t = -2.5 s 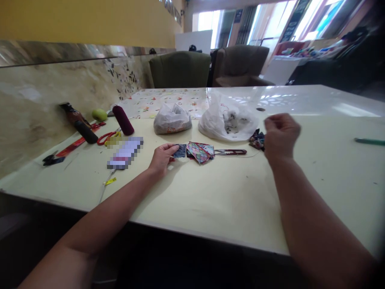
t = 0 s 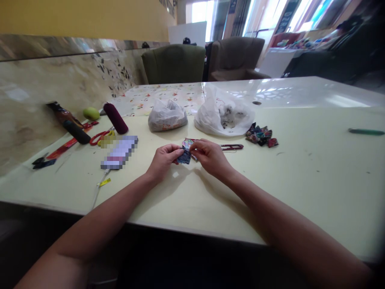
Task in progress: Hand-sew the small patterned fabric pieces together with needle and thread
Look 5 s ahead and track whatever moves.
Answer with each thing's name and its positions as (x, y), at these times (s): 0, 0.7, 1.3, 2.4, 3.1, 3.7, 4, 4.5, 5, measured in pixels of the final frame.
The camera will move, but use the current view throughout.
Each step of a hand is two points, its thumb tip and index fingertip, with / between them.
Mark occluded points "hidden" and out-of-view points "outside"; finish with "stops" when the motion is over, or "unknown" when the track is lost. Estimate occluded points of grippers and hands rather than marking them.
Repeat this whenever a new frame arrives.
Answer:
small dark blue patterned fabric piece: (184, 157) (183, 159) (184, 160) (171, 147) (171, 145) (187, 157) (185, 154) stops
sewing needle with thread: (189, 150) (187, 151) (185, 152) (263, 119) (270, 122) (191, 150) (192, 148) (189, 150) (189, 149)
left hand: (185, 150)/(184, 152) (187, 153)/(186, 155) (192, 155)/(186, 158) (170, 142)/(167, 144) (170, 140)/(168, 142) (186, 149)/(183, 152) stops
right hand: (193, 151)/(190, 154) (191, 152)/(189, 155) (190, 153)/(188, 157) (277, 109)/(282, 109) (278, 119)/(276, 117) (189, 148)/(196, 155) (195, 147)/(198, 151) (191, 151)/(190, 154) (192, 151)/(189, 154)

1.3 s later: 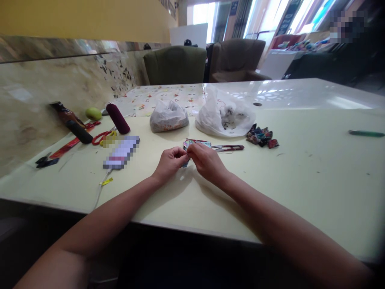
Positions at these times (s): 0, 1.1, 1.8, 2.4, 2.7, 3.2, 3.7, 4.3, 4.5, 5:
small dark blue patterned fabric piece: (185, 161) (172, 148) (173, 145) (189, 157) stops
sewing needle with thread: (186, 153) (264, 120) (271, 123) (192, 151) (194, 148) (190, 150) stops
left hand: (193, 155)/(187, 158) (171, 142)/(169, 144) (172, 140)/(169, 142) (187, 149)/(184, 152) stops
right hand: (192, 153)/(189, 157) (278, 111)/(283, 110) (279, 120)/(277, 119) (191, 148)/(198, 155) (197, 148)/(199, 152) (193, 152)/(191, 154) stops

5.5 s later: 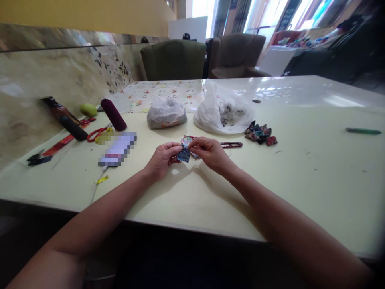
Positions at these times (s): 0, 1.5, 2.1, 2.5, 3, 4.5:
small dark blue patterned fabric piece: (183, 155) (184, 156) (172, 146) (166, 144) (171, 143) (185, 155)
sewing needle with thread: (188, 148) (185, 150) (235, 115) (270, 116) (257, 116) (189, 147)
left hand: (184, 147)/(183, 148) (192, 152)/(187, 156) (170, 140)/(168, 142) (165, 138)/(162, 140) (169, 138)/(167, 140) (185, 147)/(183, 149)
right hand: (190, 149)/(190, 151) (189, 148)/(189, 157) (257, 103)/(260, 106) (285, 106)/(286, 108) (250, 113)/(251, 118) (193, 147)/(190, 151)

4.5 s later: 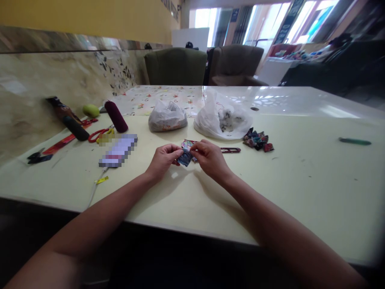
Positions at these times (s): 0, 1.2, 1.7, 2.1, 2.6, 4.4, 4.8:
small dark blue patterned fabric piece: (185, 158) (185, 157) (186, 160) (187, 161) (187, 163) hidden (159, 141)
left hand: (185, 151)/(183, 152) (185, 155)/(184, 156) (186, 156)/(185, 157) (187, 157)/(187, 159) (187, 159)/(188, 161) (182, 153)/(182, 154) (155, 135)/(156, 137)
right hand: (193, 151)/(190, 154) (192, 153)/(191, 159) (195, 155)/(192, 160) (195, 156)/(191, 159) (195, 158)/(191, 160) (174, 169)/(173, 177) (200, 153)/(202, 155)

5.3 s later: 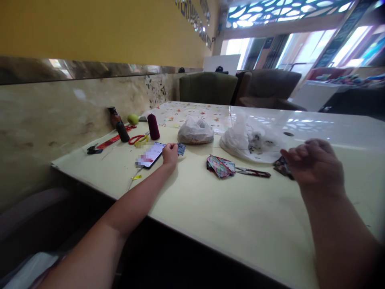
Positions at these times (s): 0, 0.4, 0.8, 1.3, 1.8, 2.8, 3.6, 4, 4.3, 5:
small dark blue patterned fabric piece: (181, 149) (181, 150) (197, 155) (209, 170) (210, 166) (212, 166) (212, 169) stops
sewing needle with thread: (282, 153) (296, 163) (244, 153) (216, 168) (216, 167) (217, 165) (216, 164) (218, 165) (214, 168) (214, 167)
left hand: (178, 145)/(178, 146) (178, 145)/(178, 146) (195, 149)/(194, 150) (211, 160)/(210, 164) (212, 163)/(209, 162) (213, 164)/(210, 163) (213, 165)/(210, 168) stops
right hand: (302, 142)/(313, 147) (283, 146)/(281, 151) (241, 151)/(241, 155) (216, 167)/(218, 172) (215, 166)/(215, 168) (218, 166)/(217, 168) (217, 163)/(216, 167) (219, 166)/(219, 169) (216, 169)/(214, 172) (217, 169)/(214, 170)

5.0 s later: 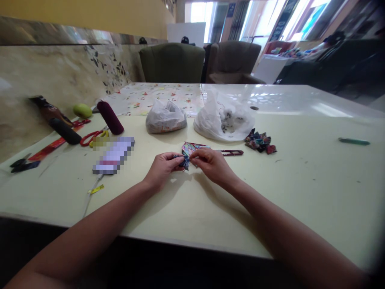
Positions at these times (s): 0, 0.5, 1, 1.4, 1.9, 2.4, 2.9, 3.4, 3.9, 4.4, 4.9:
small dark blue patterned fabric piece: (185, 162) (185, 162) (185, 163) (186, 164) (186, 164) (181, 157) (165, 145) (158, 140) (158, 141) (169, 148) (173, 149)
sewing needle with thread: (189, 158) (189, 158) (189, 158) (190, 159) (190, 158) (191, 155) (184, 154) (197, 162) (167, 177) (170, 172) (186, 173)
left hand: (187, 157)/(186, 158) (189, 159)/(186, 160) (188, 159)/(187, 160) (187, 159)/(188, 160) (188, 160)/(188, 162) (183, 153)/(183, 154) (165, 141)/(164, 142) (156, 136)/(153, 139) (156, 136)/(154, 138) (169, 143)/(168, 144) (174, 146)/(172, 146)
right hand: (192, 159)/(189, 161) (193, 161)/(188, 164) (192, 161)/(189, 164) (193, 163)/(189, 162) (191, 161)/(191, 163) (192, 156)/(192, 156) (193, 159)/(192, 159) (208, 166)/(208, 168) (181, 216)/(166, 211) (190, 160)/(185, 154) (187, 163)/(182, 169)

